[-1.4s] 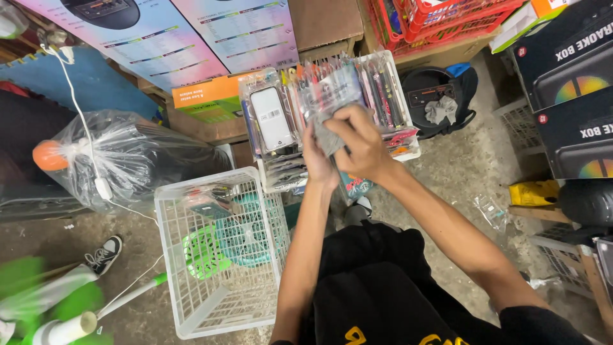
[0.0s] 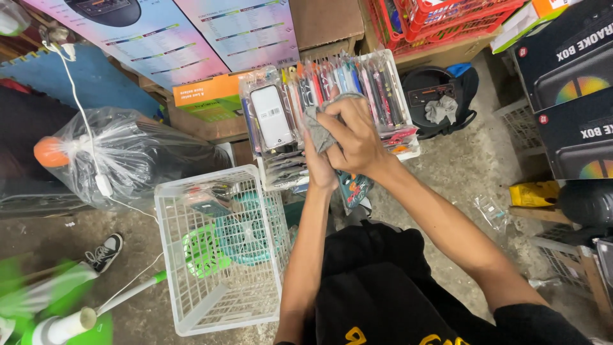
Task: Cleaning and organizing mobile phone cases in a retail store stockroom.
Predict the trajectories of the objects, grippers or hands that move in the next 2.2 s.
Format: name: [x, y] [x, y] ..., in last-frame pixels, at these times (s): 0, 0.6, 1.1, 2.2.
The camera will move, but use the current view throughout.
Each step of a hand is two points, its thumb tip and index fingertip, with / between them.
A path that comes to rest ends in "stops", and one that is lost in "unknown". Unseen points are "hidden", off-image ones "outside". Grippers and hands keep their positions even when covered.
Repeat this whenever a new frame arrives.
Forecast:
grey wiping cloth: [320, 129] [341, 103] [343, 106] [377, 182]
left hand: [306, 129]/[326, 110] [322, 124]/[339, 109] [314, 120]/[330, 105] [313, 122]/[336, 109]
right hand: [331, 138]/[321, 115] [354, 115]/[346, 89] [355, 116]/[347, 94] [383, 204]/[375, 179]

